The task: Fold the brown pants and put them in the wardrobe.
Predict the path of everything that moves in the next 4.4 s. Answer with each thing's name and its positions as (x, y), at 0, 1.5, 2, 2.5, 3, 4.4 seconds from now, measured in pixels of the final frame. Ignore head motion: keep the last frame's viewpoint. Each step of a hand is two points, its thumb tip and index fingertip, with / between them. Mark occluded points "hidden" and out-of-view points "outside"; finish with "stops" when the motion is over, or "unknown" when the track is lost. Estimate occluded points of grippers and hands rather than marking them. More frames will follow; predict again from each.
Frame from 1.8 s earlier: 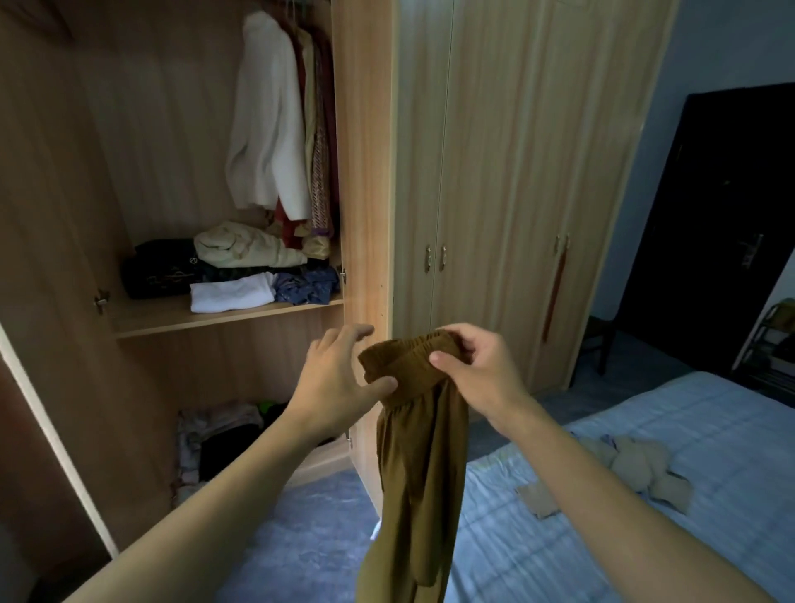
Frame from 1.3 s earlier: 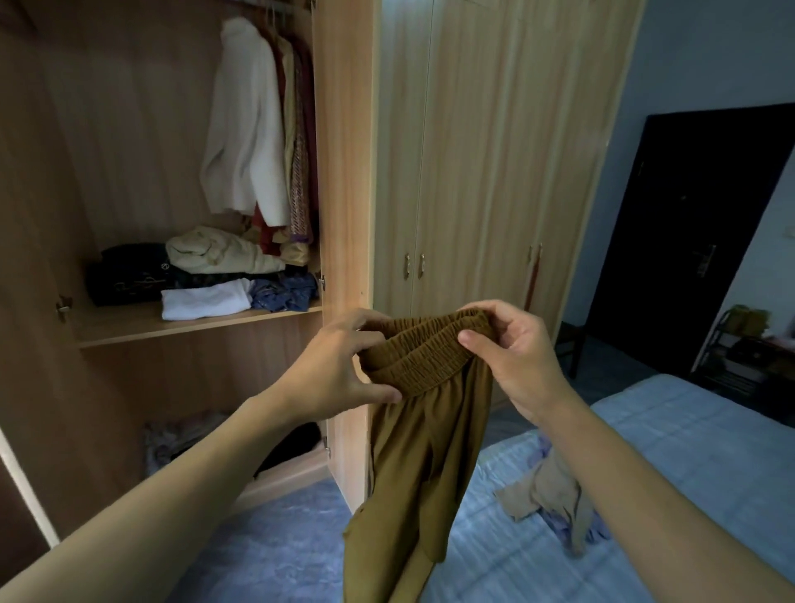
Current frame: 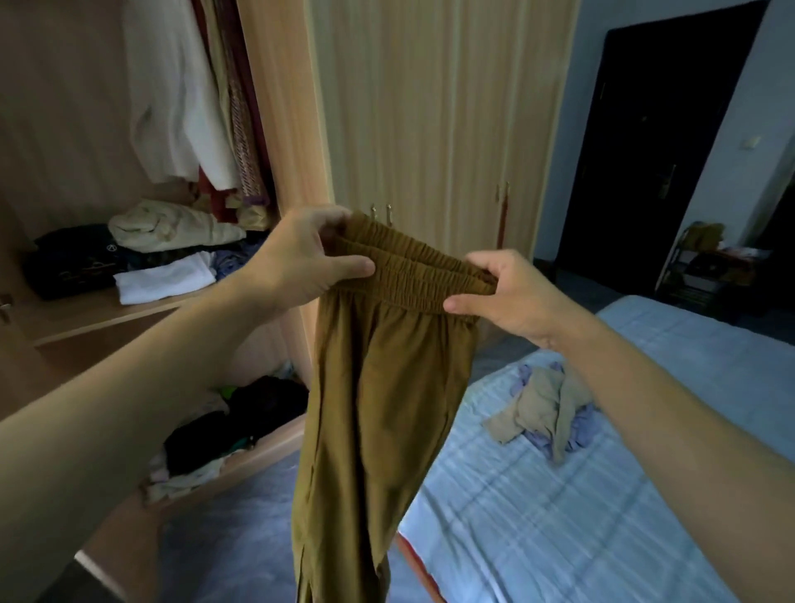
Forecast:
brown pants: (379, 410) (685, 416) (700, 414) (688, 428) (663, 456) (616, 536)
left hand: (371, 266)/(376, 240) (695, 327)/(703, 307) (732, 332)/(726, 321) (711, 369)/(713, 358) (681, 397)/(685, 386) (562, 561)/(583, 568)
right hand: (443, 306)/(439, 289) (776, 341)/(787, 335) (793, 347)/outside (769, 389)/(781, 383) (744, 424)/(754, 418) outside/(596, 584)

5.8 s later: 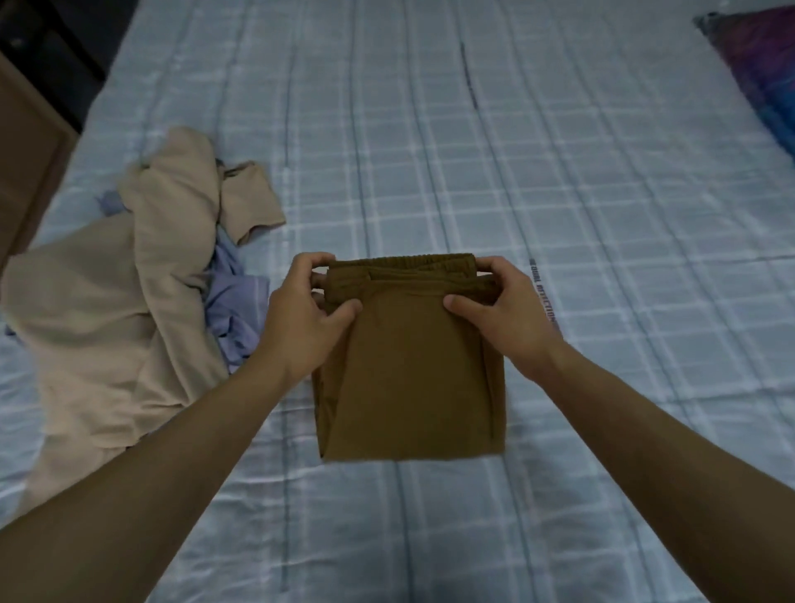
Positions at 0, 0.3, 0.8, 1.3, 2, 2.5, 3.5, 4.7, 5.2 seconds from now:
brown pants: (410, 361) (396, 356) (395, 360) (395, 373) (395, 359) (406, 522) hidden hidden hidden
left hand: (356, 303)/(340, 264) (388, 340)/(382, 303) (388, 348)/(383, 305) (362, 417)/(349, 367) (333, 422)/(355, 410) (266, 466)/(302, 434) unknown
right hand: (446, 296)/(460, 267) (413, 337)/(422, 295) (399, 352)/(405, 306) (429, 417)/(438, 363) (462, 420)/(434, 384) (497, 414)/(465, 390) unknown

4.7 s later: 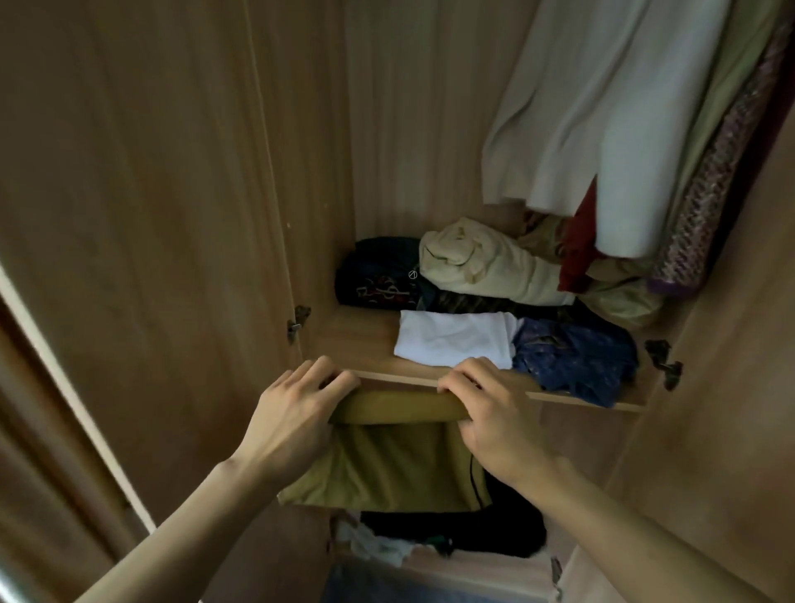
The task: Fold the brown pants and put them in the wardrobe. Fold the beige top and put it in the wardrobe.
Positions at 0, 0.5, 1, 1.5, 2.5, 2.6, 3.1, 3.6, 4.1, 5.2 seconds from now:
brown pants: (395, 454) (345, 334) (360, 326) (365, 323) (358, 328) (358, 329) (353, 319) (349, 312) (355, 319) hidden
left hand: (320, 415)/(349, 393) (303, 327)/(320, 310) (321, 308)/(336, 294) (333, 301)/(339, 289) (352, 335)/(346, 324) (352, 334)/(347, 323) (345, 339)/(344, 329) (365, 329)/(360, 328) (397, 359)/(392, 343) outside
right hand: (456, 406)/(441, 393) (393, 326)/(381, 312) (391, 315)/(382, 304) (387, 305)/(382, 297) (360, 338)/(366, 324) (361, 338)/(367, 324) (351, 335)/(357, 330) (365, 340)/(367, 332) (411, 358)/(420, 343) outside

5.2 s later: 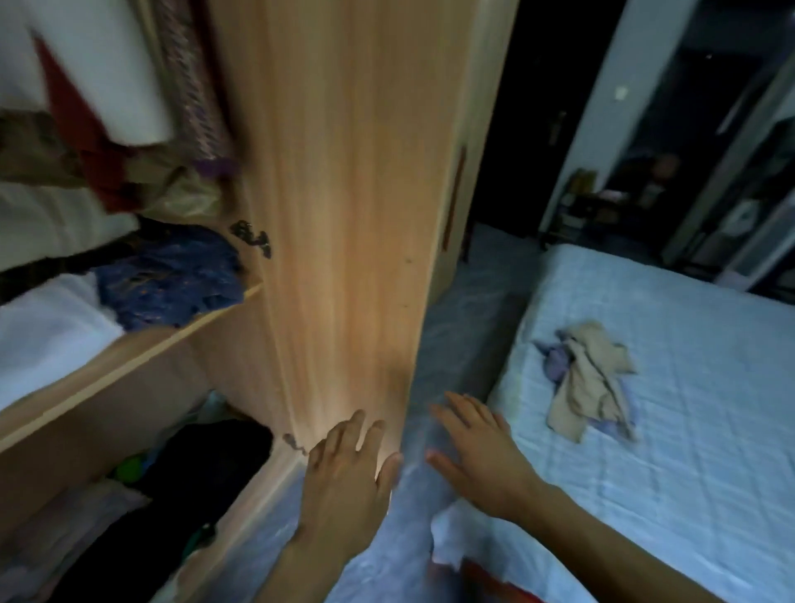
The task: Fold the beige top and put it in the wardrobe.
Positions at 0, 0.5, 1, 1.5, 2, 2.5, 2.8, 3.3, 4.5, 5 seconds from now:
beige long-sleeved top: (590, 377) (590, 377) (590, 377) (590, 377) (590, 377) (588, 371) (581, 376) (603, 358) (744, 365) (794, 379)
left hand: (398, 455)/(382, 441) (715, 490)/(673, 450) outside/(753, 438) (687, 395)/(669, 379) (634, 385)/(620, 376) (627, 417)/(617, 403) (610, 422)/(609, 414) (625, 375)/(629, 375) (738, 317)/(746, 311) (730, 328)/(753, 318)
right hand: (427, 442)/(430, 398) (745, 493)/(740, 450) outside (746, 404)/(751, 388) (679, 385)/(679, 371) (631, 419)/(621, 408) (622, 431)/(614, 417) (647, 391)/(649, 392) outside outside

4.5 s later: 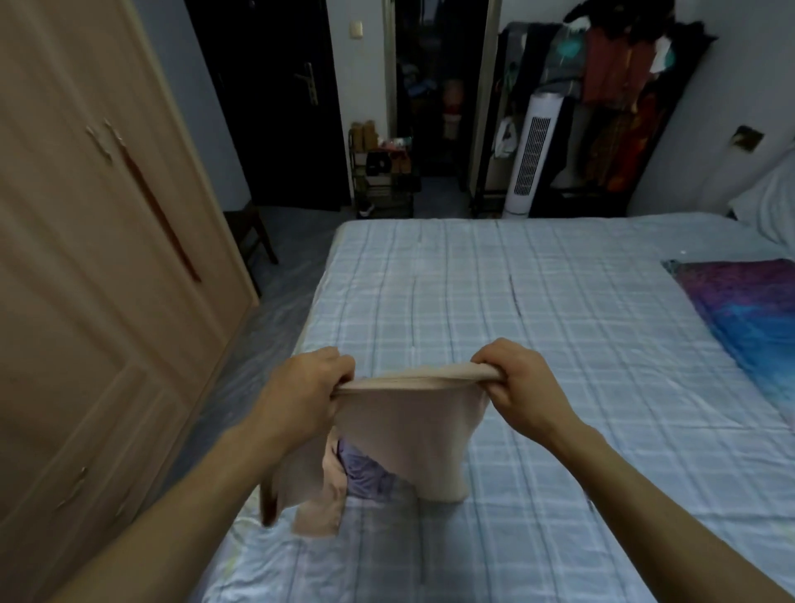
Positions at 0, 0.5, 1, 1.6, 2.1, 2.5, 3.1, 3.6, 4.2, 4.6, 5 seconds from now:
beige long-sleeved top: (404, 429) (437, 456) (478, 555) outside outside outside outside outside outside (346, 549) (264, 573)
left hand: (341, 395)/(342, 388) (324, 429)/(332, 415) (319, 497)/(348, 477) outside outside outside (436, 590)/(447, 560) (412, 561)/(415, 562) (371, 515)/(368, 509) (314, 491)/(324, 484) (192, 440)/(204, 441)
right hand: (483, 378)/(473, 376) (558, 388)/(526, 362) (673, 504)/(637, 468) outside outside outside (456, 599)/(454, 584) (457, 601)/(463, 580) (435, 523)/(437, 518) (427, 497)/(424, 485) (394, 493)/(401, 479)

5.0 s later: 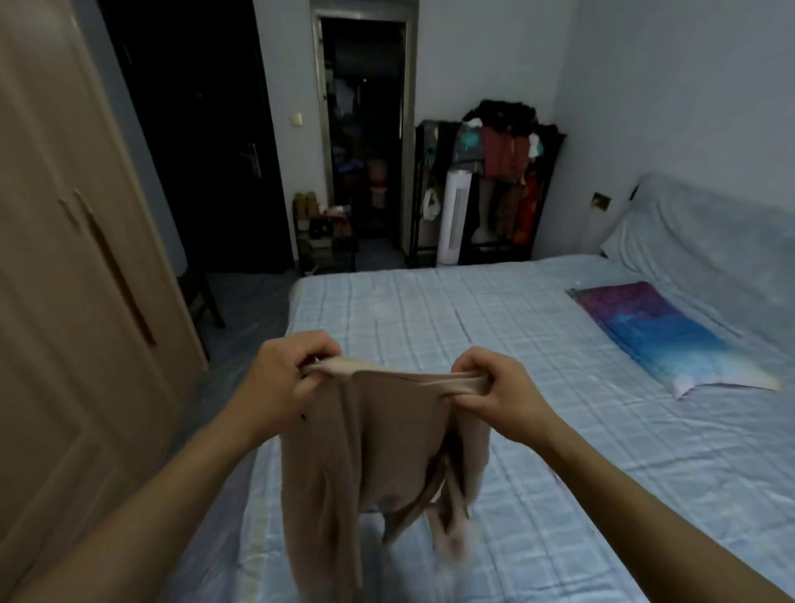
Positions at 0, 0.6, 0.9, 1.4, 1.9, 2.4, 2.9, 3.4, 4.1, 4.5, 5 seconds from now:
beige long-sleeved top: (383, 454) (445, 448) (520, 433) (556, 431) (503, 446) (521, 457) (503, 475) (522, 490) (522, 509) (531, 503) (548, 472)
left hand: (331, 367)/(337, 369) (381, 313)/(376, 325) (420, 292)/(413, 300) (475, 311)/(462, 325) (490, 298)/(487, 317) (490, 313)/(519, 335) (478, 370)/(469, 332) (504, 376)/(507, 372) (495, 361)/(505, 356) (506, 359)/(508, 350) (531, 337)/(536, 327)
right hand: (450, 399)/(456, 384) (534, 337)/(536, 336) (580, 309)/(592, 311) (602, 314)/(620, 313) (500, 299)/(511, 314) (493, 335)/(500, 330) (497, 362)/(489, 355) (527, 360)/(523, 355) (530, 440)/(553, 403) (534, 455)/(546, 451) (590, 409)/(602, 404)

